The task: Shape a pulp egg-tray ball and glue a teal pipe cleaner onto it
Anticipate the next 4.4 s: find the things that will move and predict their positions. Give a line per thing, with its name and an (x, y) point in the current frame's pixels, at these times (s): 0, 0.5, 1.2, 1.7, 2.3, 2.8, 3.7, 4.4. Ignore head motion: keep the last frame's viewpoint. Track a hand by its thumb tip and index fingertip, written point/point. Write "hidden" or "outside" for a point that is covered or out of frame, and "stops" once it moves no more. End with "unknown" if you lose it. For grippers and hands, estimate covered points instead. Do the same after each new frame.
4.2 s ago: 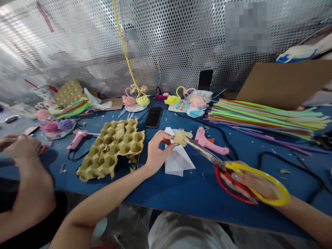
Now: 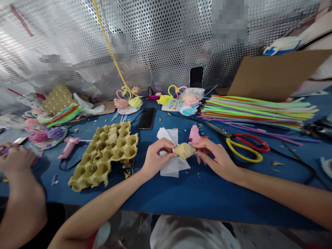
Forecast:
pulp egg-tray ball: (184, 150) (184, 151) (178, 142) (179, 142) (179, 142) (179, 143) (187, 153) (189, 155)
left hand: (179, 155)/(176, 149) (178, 154)/(176, 149) (173, 149)/(168, 145) (172, 148)/(168, 144) (173, 148)/(169, 144) (173, 148)/(170, 145) (183, 159)/(179, 152) (182, 160)/(178, 155)
right hand: (197, 152)/(192, 150) (196, 152)/(192, 149) (216, 215)/(194, 182) outside/(154, 200) outside/(140, 218) outside (196, 157)/(195, 154) (197, 157)/(196, 151)

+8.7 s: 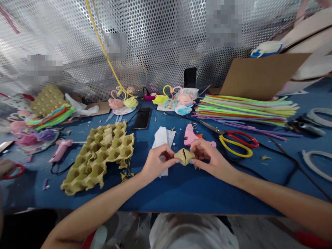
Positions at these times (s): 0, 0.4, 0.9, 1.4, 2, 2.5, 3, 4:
left hand: (181, 160)/(173, 158) (181, 160)/(173, 158) (181, 160)/(173, 157) (181, 161)/(174, 155) (181, 163)/(174, 156) (177, 156)/(176, 148) (179, 158)/(176, 151) (178, 157)/(175, 148)
right hand: (190, 160)/(192, 153) (189, 160)/(192, 153) (190, 160)/(192, 153) (191, 158)/(192, 151) (190, 158)/(191, 151) (193, 154)/(192, 149) stops

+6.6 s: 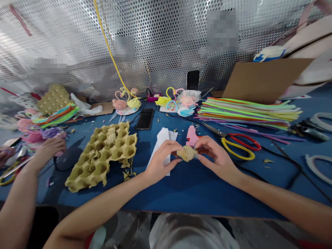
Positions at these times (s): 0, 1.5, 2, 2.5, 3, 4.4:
left hand: (180, 159)/(185, 150) (180, 159)/(187, 148) (180, 159)/(186, 146) (180, 159)/(188, 149) (180, 159)/(188, 147) (178, 155)/(177, 150)

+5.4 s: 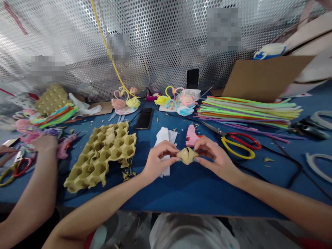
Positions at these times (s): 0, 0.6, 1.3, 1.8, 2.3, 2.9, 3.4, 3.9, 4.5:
pulp egg-tray ball: (187, 156) (188, 157) (188, 157) (188, 158) (187, 160) (187, 160) (187, 160) (188, 160) (187, 163)
left hand: (181, 160)/(178, 154) (182, 162)/(179, 156) (182, 162)/(180, 156) (183, 162)/(180, 155) (184, 165)/(178, 158) (185, 165)/(178, 159) (184, 164)/(179, 157) (182, 163)/(179, 155) (185, 165)/(178, 160)
right hand: (195, 158)/(196, 152) (193, 160)/(195, 153) (193, 160)/(195, 153) (193, 159)/(195, 154) (191, 163)/(195, 158) (191, 163)/(196, 159) (192, 163)/(196, 158) (196, 152)/(197, 153) (198, 158)/(199, 159)

